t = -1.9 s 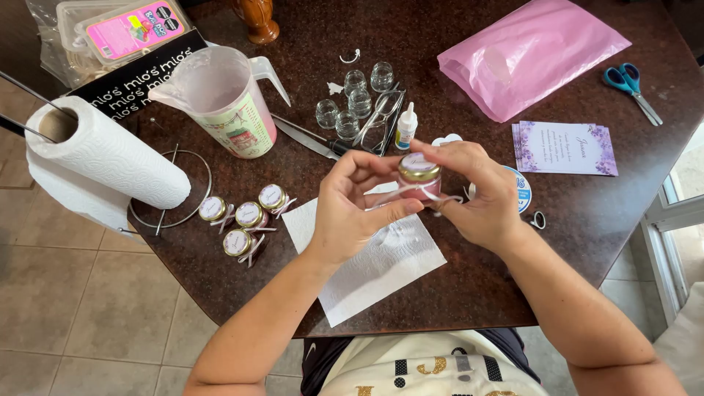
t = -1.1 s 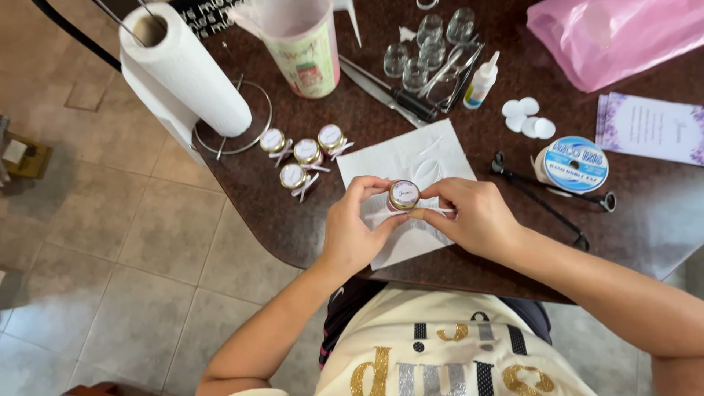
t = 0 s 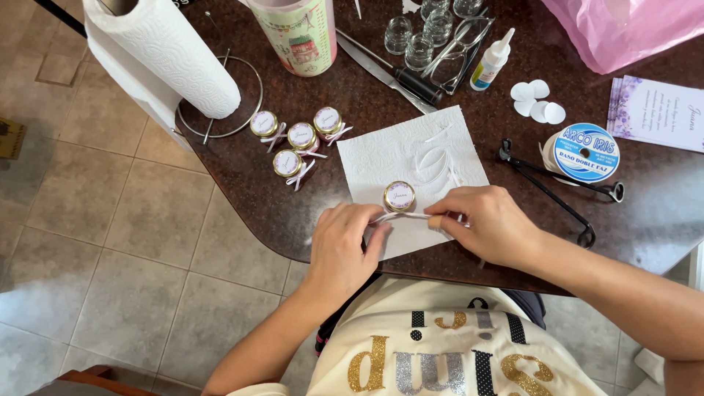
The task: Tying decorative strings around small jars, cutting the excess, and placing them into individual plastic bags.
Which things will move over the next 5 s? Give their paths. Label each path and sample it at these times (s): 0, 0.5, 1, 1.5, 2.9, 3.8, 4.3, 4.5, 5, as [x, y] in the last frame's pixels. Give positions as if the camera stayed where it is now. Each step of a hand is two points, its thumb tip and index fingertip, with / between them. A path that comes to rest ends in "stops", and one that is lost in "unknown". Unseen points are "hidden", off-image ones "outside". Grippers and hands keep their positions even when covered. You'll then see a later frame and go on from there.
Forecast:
left hand: [387, 225]/[382, 213] [375, 235]/[394, 234] [415, 236]/[402, 219] [398, 230]/[402, 234] [408, 218]/[395, 221] [386, 212]/[383, 216] [388, 211]/[377, 210] [398, 223]/[384, 209] [392, 222]/[381, 186]
right hand: [439, 218]/[432, 213] [443, 227]/[436, 222] [417, 224]/[410, 226] [409, 222]/[404, 219] [422, 216]/[422, 216] [422, 209]/[427, 209] [413, 216]/[417, 211] [419, 212]/[419, 213] [418, 213]/[418, 214]

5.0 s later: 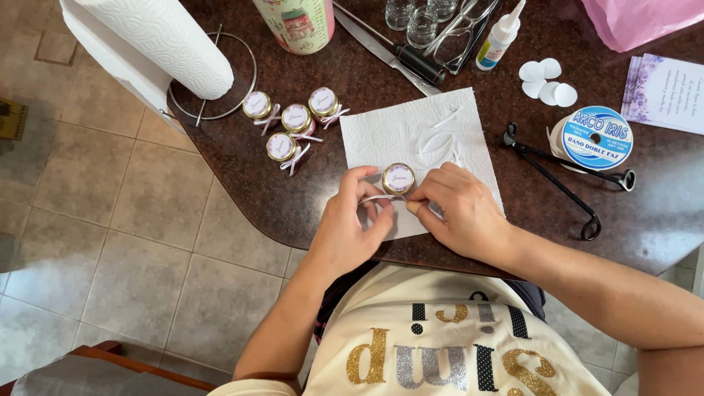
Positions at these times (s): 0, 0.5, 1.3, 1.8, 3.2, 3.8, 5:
thin pale lilac ribbon: [394, 198] [401, 202] [398, 202] [398, 203] [398, 212] [395, 208] [398, 203]
left hand: [387, 211]/[376, 173] [402, 219]/[399, 207] [396, 213]/[397, 211] [391, 211]/[394, 210] [400, 218]/[397, 213] [378, 203]/[378, 203] [400, 213]/[405, 218]
right hand: [415, 201]/[415, 203] [425, 209]/[416, 216] [410, 204]/[408, 205] [410, 211]/[412, 209] [404, 208]/[404, 207] [400, 206]/[405, 208] [402, 198]/[404, 197]

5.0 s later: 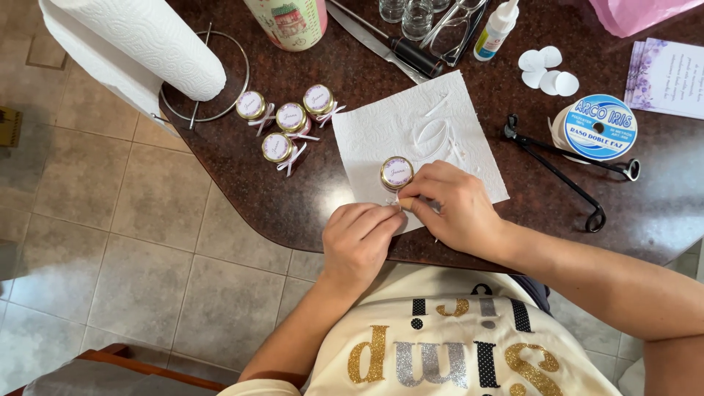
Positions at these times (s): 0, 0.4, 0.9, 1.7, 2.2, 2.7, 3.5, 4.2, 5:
left hand: [399, 212]/[404, 218] [399, 206]/[400, 207] [414, 230]/[403, 215] [395, 198]/[391, 195] [396, 197]/[378, 200] [399, 199]/[382, 207] stops
right hand: [401, 196]/[403, 195] [401, 198]/[403, 197] [411, 196]/[409, 197] [405, 196]/[404, 200] [418, 196]/[412, 189] [412, 196]/[410, 193] [419, 198]/[413, 196] [412, 197]/[414, 197] [412, 201]/[410, 198]

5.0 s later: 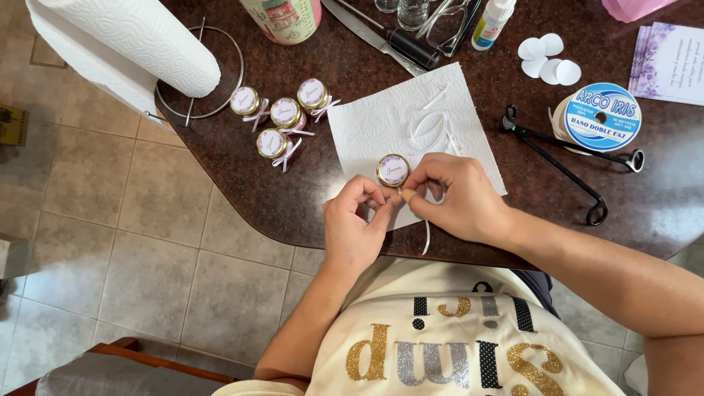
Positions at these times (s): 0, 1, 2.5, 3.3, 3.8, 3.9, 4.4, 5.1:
small gold-lidded jar with label: [393, 171] [393, 171] [411, 142] [407, 126] [407, 129] [406, 130] [411, 130] [416, 140]
thin pale lilac ribbon: [399, 191] [398, 188] [418, 141] [405, 130] [406, 136] [406, 136] [419, 134] [424, 141]
left hand: [398, 194]/[380, 205] [386, 193]/[359, 154] [420, 156]/[410, 127] [412, 135]/[403, 110] [411, 140]/[404, 113] [411, 142]/[403, 116] [422, 144]/[414, 112] [425, 154]/[414, 124]
right hand: [411, 194]/[409, 192] [431, 176]/[423, 160] [441, 136]/[441, 142] [403, 171]/[406, 176] [405, 179]/[414, 184] [405, 179]/[415, 182] [424, 135]/[424, 109] [431, 135]/[434, 133]

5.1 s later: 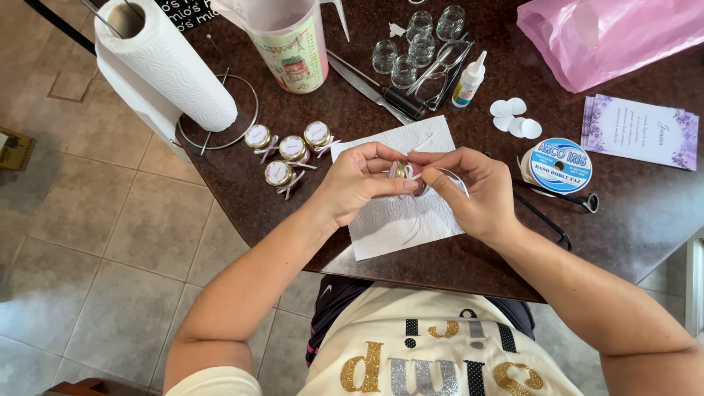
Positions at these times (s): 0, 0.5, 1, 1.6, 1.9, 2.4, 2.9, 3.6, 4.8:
small gold-lidded jar with label: [408, 176] [383, 198] [379, 209] stops
thin pale lilac ribbon: [415, 176] [392, 201] [380, 225] [379, 224] [379, 224] [379, 223] [380, 223] [379, 222] [386, 223]
left hand: [416, 188]/[407, 163] [392, 213]/[387, 183] [382, 249]/[386, 185] [368, 229]/[364, 221] [371, 227]/[368, 225] [371, 224]/[369, 221] [372, 223]/[370, 223] [381, 236]/[360, 184] [390, 229]/[373, 172]
right hand: [421, 171]/[423, 170] [403, 198]/[404, 185] [407, 221]/[397, 210] [396, 214]/[395, 216] [395, 215]/[397, 218] [395, 216]/[397, 219] [396, 216]/[398, 220] [398, 229]/[399, 206] [397, 222]/[401, 222]

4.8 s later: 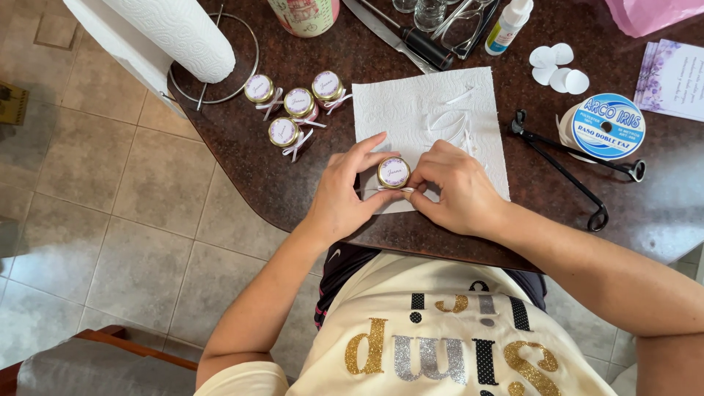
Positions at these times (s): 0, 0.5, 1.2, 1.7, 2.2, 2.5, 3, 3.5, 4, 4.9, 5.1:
small gold-lidded jar with label: [394, 173] [393, 173] [393, 173] [394, 173] [393, 173] [393, 171] [393, 171] [393, 171] [394, 167] [425, 147] [421, 144]
thin pale lilac ribbon: [399, 190] [400, 189] [392, 191] [389, 191] [389, 192] [393, 191] [393, 192] [393, 186] [404, 185] [422, 144] [419, 141]
left hand: [403, 197]/[387, 133] [402, 197]/[389, 136] [383, 208]/[368, 156] [378, 204]/[380, 190] [381, 208]/[375, 186] [380, 198]/[375, 189] [385, 194]/[378, 192] [379, 182]/[374, 188] [397, 188]/[397, 131] [424, 150]/[422, 132] [418, 144]/[417, 127]
right hand: [411, 189]/[416, 190] [411, 191]/[422, 194] [398, 205]/[400, 154] [393, 189]/[398, 159] [393, 190]/[400, 159] [414, 194]/[417, 180] [410, 186]/[411, 189] [415, 179]/[417, 187] [409, 191]/[410, 161] [451, 127]/[455, 138] [457, 117]/[457, 133]

